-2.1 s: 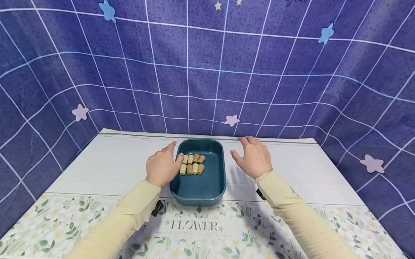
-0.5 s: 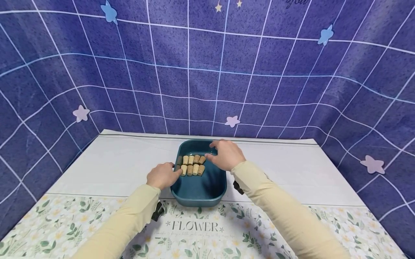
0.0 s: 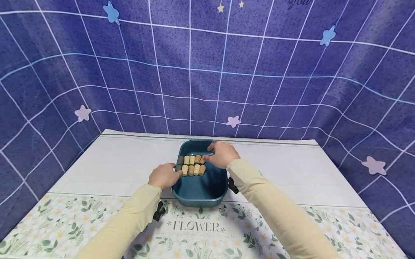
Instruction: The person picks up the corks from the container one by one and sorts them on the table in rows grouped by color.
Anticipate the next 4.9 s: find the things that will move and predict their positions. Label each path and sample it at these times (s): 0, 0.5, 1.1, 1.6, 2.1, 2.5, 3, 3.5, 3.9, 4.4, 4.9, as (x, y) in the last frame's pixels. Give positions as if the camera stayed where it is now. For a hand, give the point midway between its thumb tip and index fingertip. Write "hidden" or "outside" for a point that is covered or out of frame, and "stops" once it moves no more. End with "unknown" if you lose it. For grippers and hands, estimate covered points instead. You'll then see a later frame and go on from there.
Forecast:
brown cork: (202, 170) (202, 170) (202, 170) (202, 170) (200, 171) (200, 171) (201, 171) (202, 162) (202, 159) (205, 155) (209, 153)
right hand: (201, 154) (198, 159) (195, 165) (197, 170) (197, 171) (197, 169) (197, 168) (200, 164) (198, 161) (201, 160) (205, 157)

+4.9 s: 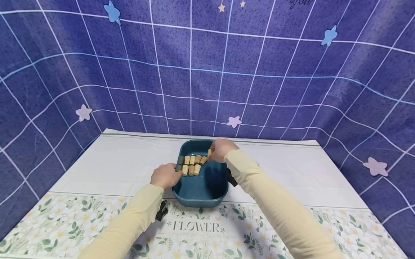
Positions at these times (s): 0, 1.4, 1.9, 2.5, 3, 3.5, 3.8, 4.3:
brown cork: (209, 153) (231, 152) (236, 156) (232, 161) (231, 164) stops
right hand: (205, 157) (227, 153) (231, 157) (229, 162) (227, 165) stops

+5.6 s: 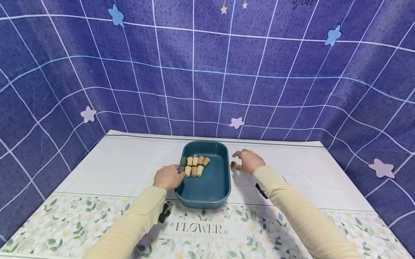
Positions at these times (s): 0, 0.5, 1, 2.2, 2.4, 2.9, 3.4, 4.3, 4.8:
right hand: (230, 162) (228, 156) (218, 155) (201, 158) (200, 160) (197, 163) (195, 165) (194, 172) (195, 175)

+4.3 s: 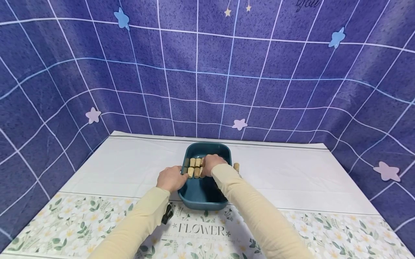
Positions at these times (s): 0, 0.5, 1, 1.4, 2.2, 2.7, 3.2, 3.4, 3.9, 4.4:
light beige cork: (201, 172) (201, 172) (201, 172) (203, 165) (208, 159) (212, 159) (221, 159) (225, 159) (234, 162) (237, 169)
right hand: (197, 173) (198, 176) (199, 177) (199, 167) (203, 160) (207, 161) (216, 160) (220, 160) (230, 165) (233, 172)

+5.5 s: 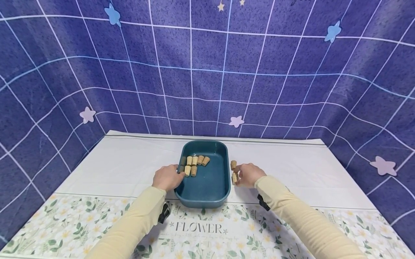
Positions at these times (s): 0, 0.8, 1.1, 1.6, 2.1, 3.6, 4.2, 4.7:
right hand: (231, 179) (231, 181) (232, 181) (232, 180) (232, 180) (221, 157) (206, 158) (199, 158)

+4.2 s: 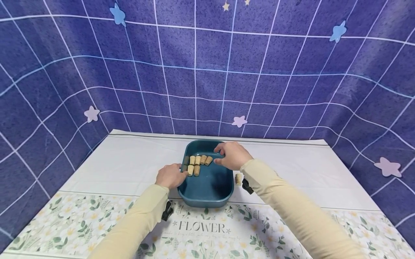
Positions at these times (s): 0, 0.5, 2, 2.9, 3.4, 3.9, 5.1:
brown cork: (196, 170) (196, 170) (196, 171) (196, 170) (200, 163) (203, 160) (220, 154)
right hand: (209, 157) (202, 158) (191, 170) (192, 173) (195, 169) (198, 163) (214, 155)

